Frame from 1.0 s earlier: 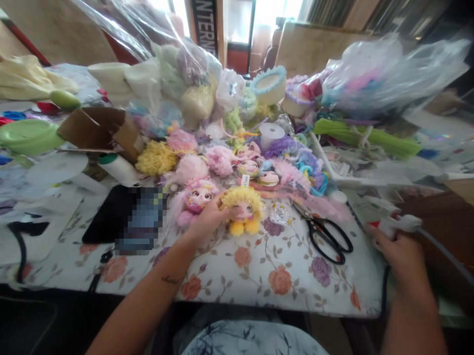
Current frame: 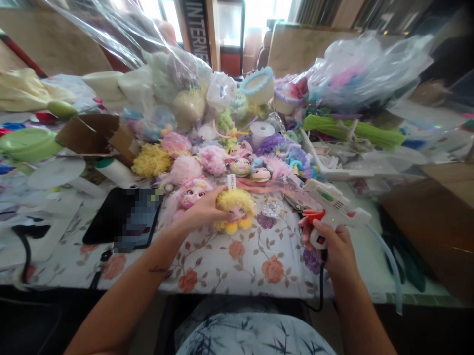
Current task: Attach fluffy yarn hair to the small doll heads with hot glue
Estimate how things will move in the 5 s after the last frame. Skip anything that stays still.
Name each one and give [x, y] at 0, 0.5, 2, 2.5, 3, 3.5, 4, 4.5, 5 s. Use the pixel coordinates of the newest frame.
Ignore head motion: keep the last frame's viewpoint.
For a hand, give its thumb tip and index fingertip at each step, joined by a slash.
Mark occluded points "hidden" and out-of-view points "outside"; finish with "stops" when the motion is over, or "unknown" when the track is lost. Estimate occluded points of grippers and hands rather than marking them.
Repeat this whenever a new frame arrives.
white hot glue gun: [331, 208] [383, 213] [378, 210] stops
small clear bag of decorations: [270, 207] [270, 207] [270, 207] [277, 209] [276, 211] [272, 214] [273, 215] [340, 146] hidden
left hand: [236, 215]/[233, 190] [238, 210]/[232, 193] [236, 213]/[233, 200] [236, 213]/[232, 198] [236, 213]/[233, 198] [236, 212]/[234, 199] [237, 212]/[236, 197] [236, 212]/[235, 196] [234, 214]/[231, 196]
right hand: [312, 221]/[304, 217] [352, 217]/[347, 216] [279, 193]/[286, 187] [288, 200]/[290, 199] [286, 201]/[286, 196] [279, 228]/[273, 215] [272, 221]/[273, 213] [334, 148]/[347, 141] [270, 190]/[279, 164]

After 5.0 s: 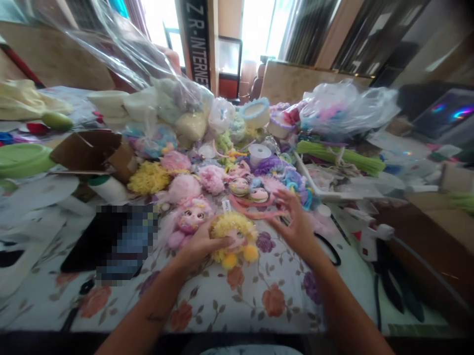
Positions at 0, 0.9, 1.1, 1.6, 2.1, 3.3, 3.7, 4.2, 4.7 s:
yellow-haired plush doll: [234, 238] [251, 222] [253, 221] [251, 222] [257, 222] [247, 238] [246, 240] [242, 227] [243, 221]
left hand: [235, 239]/[231, 218] [233, 206]/[229, 190] [227, 201]/[229, 194] [243, 219]/[238, 212] [230, 196]/[234, 195] [246, 206]/[250, 198] [249, 202]/[253, 201] [255, 193]/[258, 190] unknown
right hand: [270, 213]/[279, 188] [253, 231]/[249, 212] [255, 230]/[251, 214] [252, 233]/[251, 213] [259, 233]/[253, 216] [251, 248]/[243, 225] [252, 252]/[244, 225] [252, 249]/[244, 222] [253, 242]/[248, 214]

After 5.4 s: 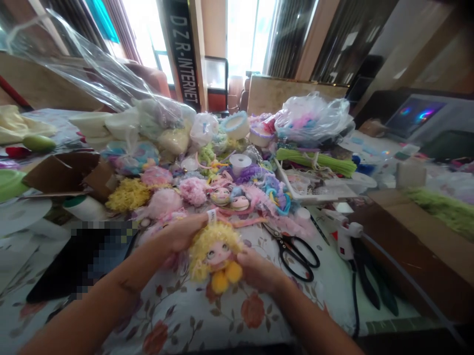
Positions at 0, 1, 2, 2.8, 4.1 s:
yellow-haired plush doll: [217, 253] [235, 253] [254, 236] [253, 236] [249, 237]
pink-haired plush doll: [159, 231] [159, 231] [169, 237] [159, 262] hidden
left hand: [223, 216]/[229, 224] [235, 219]/[238, 218] [178, 207]/[186, 204] [180, 253]/[200, 229] unknown
right hand: [238, 255]/[216, 249] [254, 221]/[225, 237] [273, 219]/[255, 214] [273, 219]/[253, 215] [270, 218]/[249, 218]

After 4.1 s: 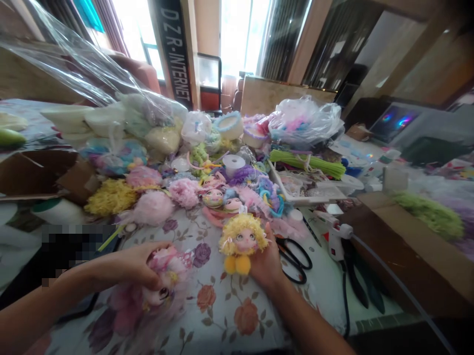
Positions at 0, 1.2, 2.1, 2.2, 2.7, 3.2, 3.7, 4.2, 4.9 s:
yellow-haired plush doll: [242, 242] [246, 285] [234, 257] [233, 258] [237, 243] [227, 246] [227, 263] [230, 260] [284, 186]
pink-haired plush doll: hidden [180, 283] [186, 243] [184, 244] [188, 241] [184, 243] [186, 241] [192, 244] [201, 251]
right hand: [264, 221]/[243, 222] [257, 266]/[248, 265] [235, 254]/[238, 238] [235, 255]/[239, 238] [236, 253]/[248, 228] [239, 246]/[259, 223] [234, 275]/[240, 245] [234, 270]/[237, 247] [298, 185]/[291, 180]

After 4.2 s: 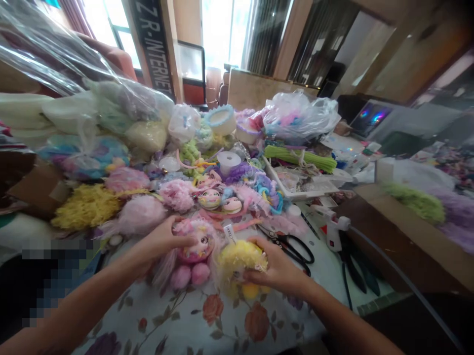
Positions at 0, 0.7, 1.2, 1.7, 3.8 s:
yellow-haired plush doll: [241, 266] [294, 180] [301, 162] [293, 171] [288, 175]
pink-haired plush doll: [193, 250] [205, 259] [197, 268] [198, 265] [189, 249]
left hand: [200, 234]/[189, 218] [209, 249]/[205, 226] [199, 256]/[199, 228] [200, 255]/[197, 227] [187, 243]/[178, 221]
right hand: [244, 275]/[243, 249] [304, 181]/[295, 176] [304, 153]/[304, 152] [292, 160]/[293, 160] [190, 254]/[193, 228]

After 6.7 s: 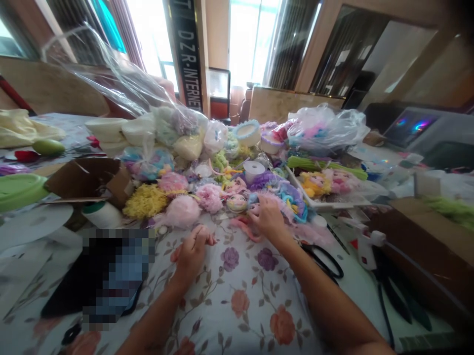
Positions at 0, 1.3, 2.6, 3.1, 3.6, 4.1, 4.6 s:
doll head with yellow-green trim: [236, 203] [241, 203] [231, 252] [231, 252] [234, 256] [250, 239] [255, 241]
doll head with blue trim: [256, 209] [267, 210] stops
doll head with pink trim: [235, 187] [235, 187] [239, 188] [241, 201] stops
left hand: [207, 230]/[209, 243] [244, 207]/[240, 192] [240, 195]/[240, 184] [236, 208]/[246, 196] [232, 263]/[244, 248] [250, 259]/[262, 236] [256, 246]/[265, 232]
right hand: [251, 211]/[255, 201] [260, 236]/[256, 223] [254, 238]/[246, 230] [255, 238]/[246, 230] [254, 238]/[246, 230] [265, 234]/[255, 227] [265, 233]/[258, 226]

